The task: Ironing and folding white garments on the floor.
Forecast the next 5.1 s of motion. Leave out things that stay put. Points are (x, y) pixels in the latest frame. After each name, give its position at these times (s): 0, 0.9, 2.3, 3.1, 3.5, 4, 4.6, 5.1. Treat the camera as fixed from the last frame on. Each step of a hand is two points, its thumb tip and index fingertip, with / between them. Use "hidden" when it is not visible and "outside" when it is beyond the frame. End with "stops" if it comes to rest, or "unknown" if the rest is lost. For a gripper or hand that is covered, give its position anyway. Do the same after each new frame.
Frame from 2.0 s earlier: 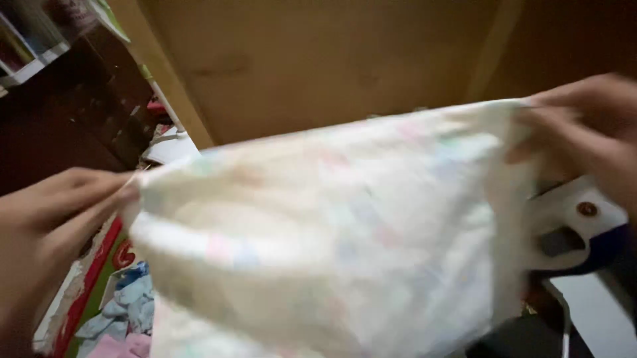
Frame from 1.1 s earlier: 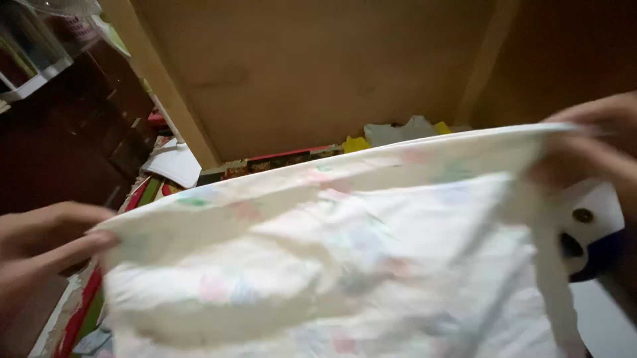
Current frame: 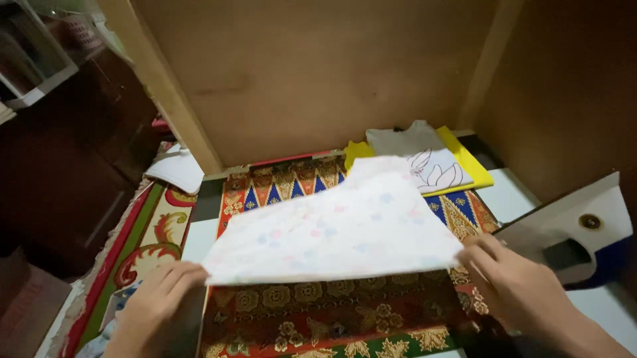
white floral shorts: (343, 229) (341, 278) (333, 281) stops
white and blue iron: (567, 237) (567, 237) (404, 286) (365, 271) (303, 282) (455, 305) (280, 323) (358, 260)
left hand: (191, 291)/(206, 272) (290, 264)/(286, 234) (310, 278)/(289, 244) (238, 266)/(242, 244) (233, 263)/(238, 242) (235, 264)/(239, 243) (234, 261)/(226, 236) (238, 260)/(233, 233)
right hand: (473, 279)/(461, 260) (346, 289)/(336, 253) (393, 271)/(408, 254) (346, 274)/(364, 267) (288, 291)/(309, 282) (451, 299)/(464, 286) (270, 326)/(288, 293) (347, 252)/(358, 237)

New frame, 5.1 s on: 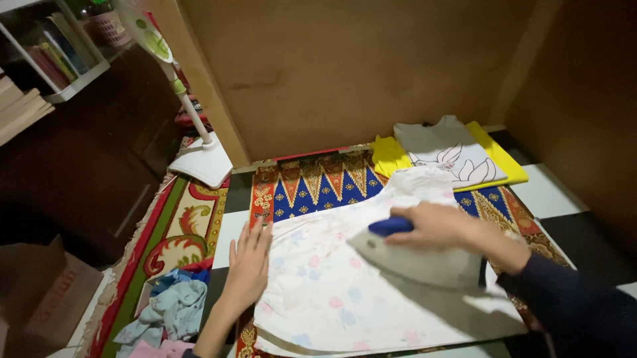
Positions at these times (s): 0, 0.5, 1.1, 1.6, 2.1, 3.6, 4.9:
white and blue iron: (418, 254) (330, 244) (474, 246) (474, 292) (489, 298) (417, 228) (437, 236)
left hand: (270, 251)/(265, 225) (287, 265)/(268, 234) (288, 267)/(274, 237) (278, 311)/(244, 310) (252, 316)/(247, 304) (319, 268)/(304, 239) (317, 270)/(304, 240)
right hand: (385, 248)/(394, 233) (301, 235)/(316, 214) (444, 232)/(455, 223) (451, 292)/(460, 280) (458, 293)/(474, 275) (386, 200)/(406, 192) (408, 220)/(425, 209)

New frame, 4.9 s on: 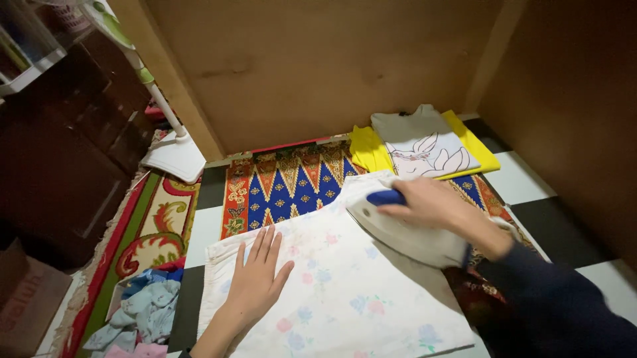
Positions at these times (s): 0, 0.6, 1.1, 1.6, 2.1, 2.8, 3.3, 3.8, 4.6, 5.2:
white and blue iron: (408, 227) (382, 287) (419, 317) (304, 316) (422, 335) (365, 209) (416, 262) (369, 198) (415, 225) (400, 272)
left hand: (289, 266)/(276, 235) (288, 265)/(276, 234) (237, 253)/(222, 234) (231, 250)/(218, 244) (231, 250)/(217, 243) (331, 290)/(322, 250) (330, 288)/(322, 250) (330, 290)/(329, 255) (332, 291)/(330, 256) (330, 293)/(322, 252)
right hand: (379, 212)/(397, 199) (364, 301)/(368, 284) (394, 318)/(409, 300) (278, 335)/(293, 306) (412, 350)/(420, 323) (337, 181)/(345, 162) (389, 228)/(392, 209) (354, 162)/(364, 150) (397, 189)/(406, 176) (369, 231)/(372, 212)

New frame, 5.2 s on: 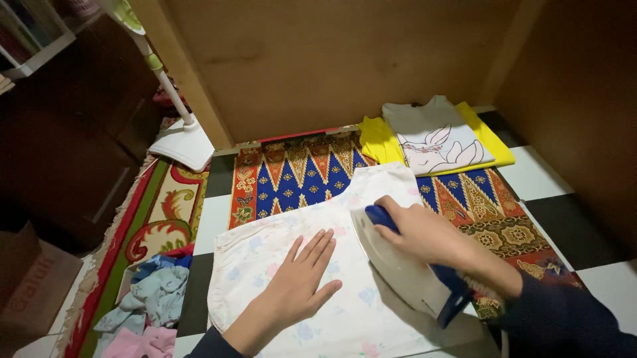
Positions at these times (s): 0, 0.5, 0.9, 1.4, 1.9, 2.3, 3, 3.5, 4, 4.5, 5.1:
white and blue iron: (410, 264) (362, 225) (329, 308) (293, 345) (471, 305) (409, 220) (383, 248) (366, 276) (325, 268) (293, 306) (397, 294)
left hand: (338, 282)/(331, 241) (282, 249)/(280, 216) (253, 239)/(250, 213) (252, 237)/(250, 213) (253, 239)/(251, 213) (253, 239)/(251, 214) (253, 239)/(251, 213) (253, 238)/(250, 214) (228, 238)/(223, 231) (227, 236)/(222, 230) (224, 235)/(223, 231)
right hand: (379, 222)/(383, 203) (333, 195)/(340, 181) (293, 288)/(290, 263) (297, 352)/(282, 319) (450, 265)/(451, 238) (391, 184)/(401, 173) (354, 209)/(364, 196) (333, 246)/(335, 227) (292, 245)/(293, 222) (262, 324)/(236, 303) (371, 300)/(344, 274)

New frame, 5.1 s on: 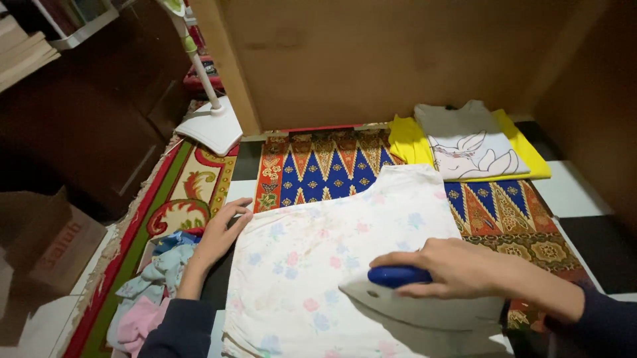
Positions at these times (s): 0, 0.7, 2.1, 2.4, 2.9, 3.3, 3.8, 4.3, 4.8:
white and blue iron: (423, 296) (307, 259) (362, 244) (347, 219) (449, 225) (428, 296) (414, 351) (452, 294) (359, 240)
left hand: (250, 218)/(249, 215) (248, 217)/(247, 215) (301, 253)/(290, 220) (297, 250)/(288, 219) (296, 250)/(289, 219) (292, 252)/(289, 221) (292, 250)/(289, 219) (293, 250)/(290, 220) (264, 234)/(266, 210)
right hand: (396, 300)/(369, 271) (273, 254)/(257, 229) (335, 227)/(333, 203) (321, 206)/(325, 186) (420, 209)/(427, 199) (403, 302)/(387, 271) outside/(379, 323) (423, 281)/(418, 252) (332, 242)/(328, 220)

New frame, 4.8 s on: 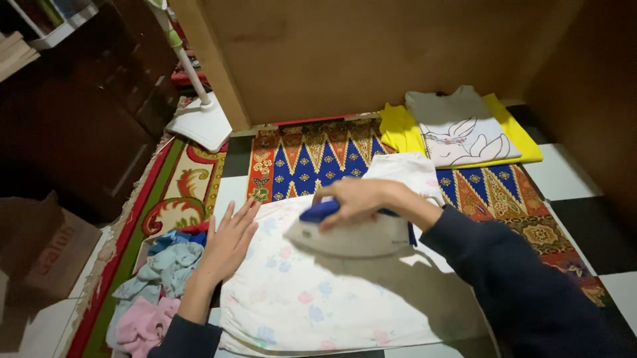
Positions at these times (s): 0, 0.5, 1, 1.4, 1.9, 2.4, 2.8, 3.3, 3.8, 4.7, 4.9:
white and blue iron: (350, 231) (311, 252) (382, 318) (334, 238) (319, 284) (402, 292) (320, 212) (387, 248) (388, 180) (393, 179) (390, 187)
left hand: (255, 229)/(257, 205) (251, 226)/(253, 203) (250, 227)/(244, 203) (239, 218)/(234, 212) stops
right hand: (323, 233)/(319, 212) (283, 260)/(276, 240) (358, 328)/(340, 292) (303, 226)/(299, 198) (291, 295)/(267, 272) (370, 287)/(352, 255) (293, 198)/(300, 180) (355, 231)/(355, 207) (363, 152)/(378, 139) (373, 148)/(394, 138) (366, 160)/(380, 145)

